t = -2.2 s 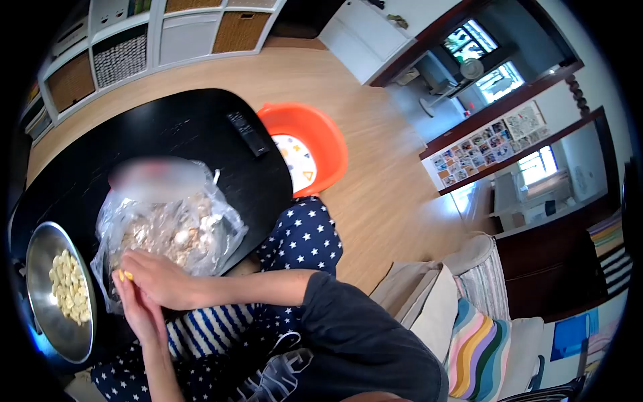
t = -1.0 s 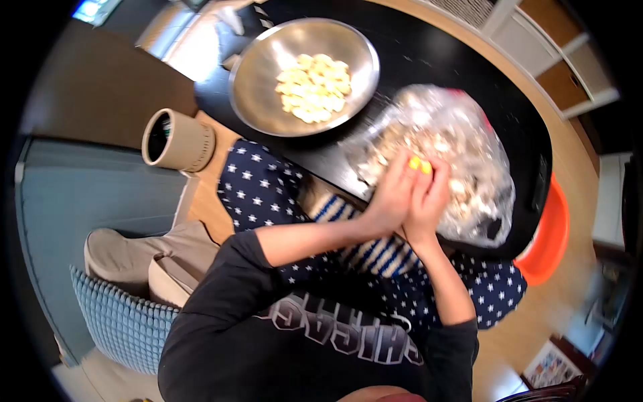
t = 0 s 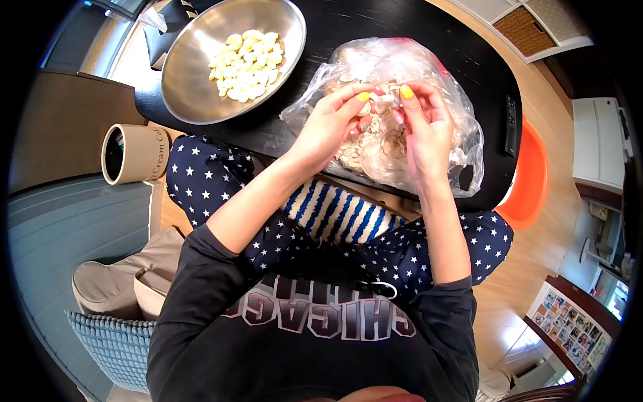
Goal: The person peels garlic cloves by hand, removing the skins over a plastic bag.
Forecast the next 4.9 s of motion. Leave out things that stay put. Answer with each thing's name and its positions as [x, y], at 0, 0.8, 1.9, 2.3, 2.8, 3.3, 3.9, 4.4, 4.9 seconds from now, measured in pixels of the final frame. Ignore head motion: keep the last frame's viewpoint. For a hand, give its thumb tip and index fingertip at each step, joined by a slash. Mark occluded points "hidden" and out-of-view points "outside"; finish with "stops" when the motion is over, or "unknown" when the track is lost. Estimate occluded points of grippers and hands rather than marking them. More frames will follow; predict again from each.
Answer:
garlic clove: [372, 97] [374, 101] [374, 99] [375, 103] [376, 95] [384, 92] [383, 95] [385, 96] [380, 98]
left hand: [361, 97]/[375, 93] [368, 94]/[372, 105] [364, 94]/[372, 101] [365, 96]/[369, 110] [367, 92]/[371, 104] [369, 92]/[367, 90] [381, 100]/[376, 108] [372, 101]/[378, 104] [374, 101]/[375, 104]
right hand: [406, 90]/[405, 84] [382, 108]/[381, 95] [385, 112]/[383, 98] [388, 105]/[387, 96] [409, 91]/[401, 84] [398, 96]/[394, 84] [392, 101]/[387, 90] [402, 98]/[401, 79] [397, 103]/[393, 84]

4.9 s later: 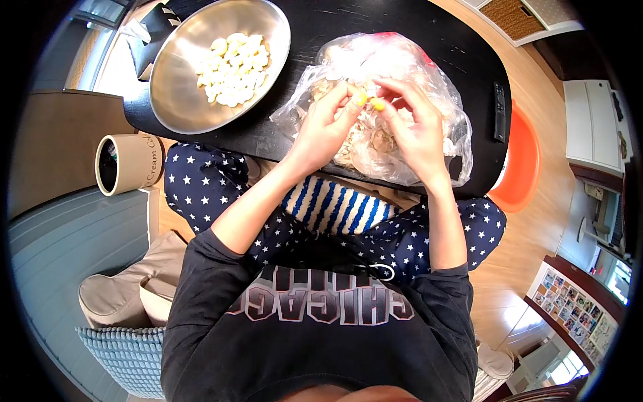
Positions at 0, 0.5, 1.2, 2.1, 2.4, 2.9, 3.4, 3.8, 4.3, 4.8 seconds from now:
garlic clove: [368, 97] [370, 94] [374, 101] [371, 101] [371, 102] [371, 104] [372, 107] [369, 107] [347, 90] [365, 102]
left hand: [361, 101]/[363, 103] [363, 102]/[368, 94] [361, 110]/[369, 93] [362, 110]/[368, 94] [361, 110]/[367, 94] [360, 110]/[367, 96] [367, 116]/[373, 105] [361, 108]/[374, 122] [343, 89]/[348, 108] [354, 102]/[365, 114]
right hand: [385, 102]/[380, 84] [379, 103]/[376, 94] [381, 105]/[385, 96] [379, 107]/[387, 97] [380, 105]/[387, 95] [377, 110]/[382, 100] [377, 107]/[384, 101] [374, 112]/[382, 108] [392, 110]/[399, 104] [374, 111]/[375, 100]

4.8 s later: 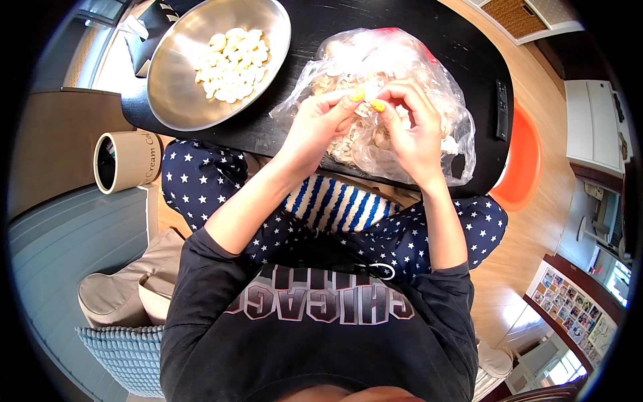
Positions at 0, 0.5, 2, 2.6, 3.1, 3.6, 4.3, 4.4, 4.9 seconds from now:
garlic clove: [367, 98] [363, 95] [368, 99] [371, 103] [370, 105] [371, 112] stops
left hand: [356, 98]/[367, 110] [354, 95]/[371, 104] [360, 106]/[370, 85] [365, 107]/[372, 95] [360, 107]/[370, 98] [367, 116]/[375, 113] [364, 112]/[374, 116] [365, 113]/[374, 114] [366, 117]/[375, 113]
right hand: [377, 108]/[377, 97] [388, 99]/[386, 89] [378, 107]/[382, 97] [375, 111]/[380, 95] [369, 115]/[378, 95] [369, 120]/[380, 95] [365, 124]/[392, 111] [370, 123]/[392, 115] [365, 121]/[387, 115]

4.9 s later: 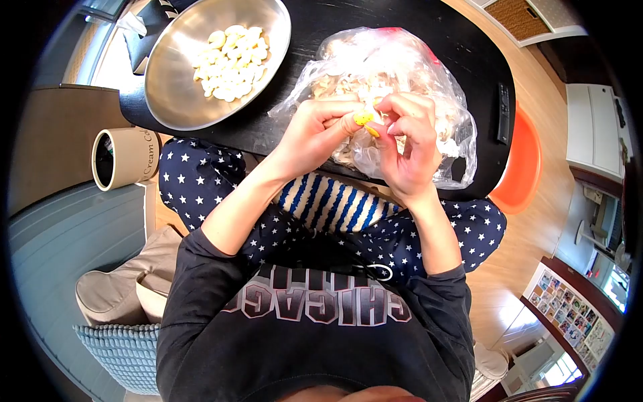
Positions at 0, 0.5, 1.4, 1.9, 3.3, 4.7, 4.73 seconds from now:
garlic clove: [373, 117] [374, 113] [373, 104] [340, 76] [352, 84] [368, 107] [366, 107]
left hand: [367, 120]/[376, 116] [365, 115]/[373, 120] [357, 109]/[370, 97] [336, 77]/[347, 77] [348, 91]/[356, 82] [359, 108]/[363, 105] [359, 107]/[363, 104]
right hand: [366, 124]/[388, 119] [365, 127]/[390, 117] [382, 117]/[386, 107] [390, 111]/[394, 102] [393, 104]/[393, 100] [375, 113]/[384, 106] [373, 114]/[383, 107]

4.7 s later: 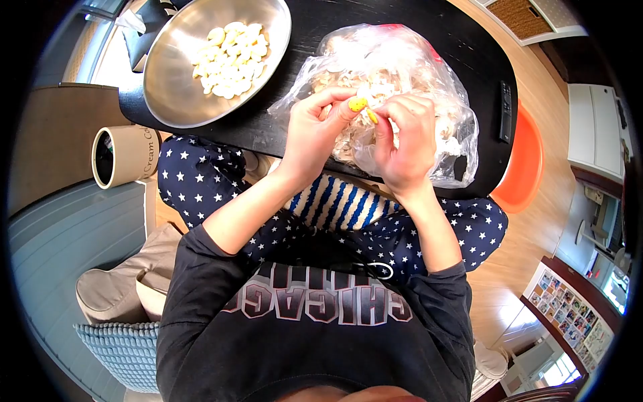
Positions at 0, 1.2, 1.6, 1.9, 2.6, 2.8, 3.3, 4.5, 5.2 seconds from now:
garlic clove: [367, 104] [367, 97] [367, 100] [371, 100] [374, 95] [367, 94] [343, 80] [354, 89] [357, 95]
left hand: [359, 104]/[363, 101] [362, 97]/[361, 99] [364, 100]/[363, 105] [366, 104]/[364, 107] [356, 89]/[380, 97] [351, 90]/[373, 97] [331, 79]/[352, 91] [337, 77]/[363, 94] [343, 87]/[363, 102]
right hand: [373, 111]/[383, 103] [381, 105]/[384, 105] [374, 110]/[380, 105] [378, 106]/[379, 104] [398, 86]/[378, 99] [387, 93]/[374, 104] [340, 131]/[347, 133] [371, 102]/[372, 93] [368, 106]/[373, 96]

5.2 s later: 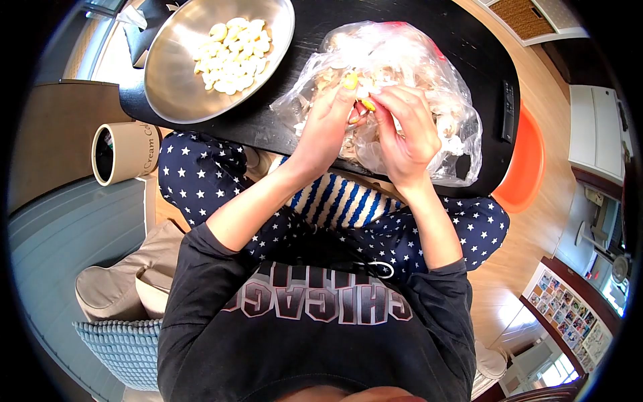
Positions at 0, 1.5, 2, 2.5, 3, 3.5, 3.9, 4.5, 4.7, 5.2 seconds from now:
garlic clove: [362, 91] [342, 75] [357, 81] [368, 90] [369, 94] [369, 88] [276, 37] hidden hidden hidden
left hand: [348, 83]/[367, 99] [334, 70]/[344, 71] [344, 75]/[360, 80] [356, 83]/[368, 93] [358, 88]/[370, 96] [360, 86]/[379, 90] [288, 45]/[287, 29] [362, 105]/[373, 67] [361, 106]/[370, 63] [372, 102]/[374, 85]
right hand: [373, 102]/[378, 92] [371, 120]/[375, 109] [383, 102]/[389, 91] [380, 103]/[383, 90] [376, 111]/[380, 100] [418, 92]/[422, 89] [414, 94]/[417, 87] [407, 95]/[404, 84] [379, 107]/[383, 103] [384, 93]/[379, 102]

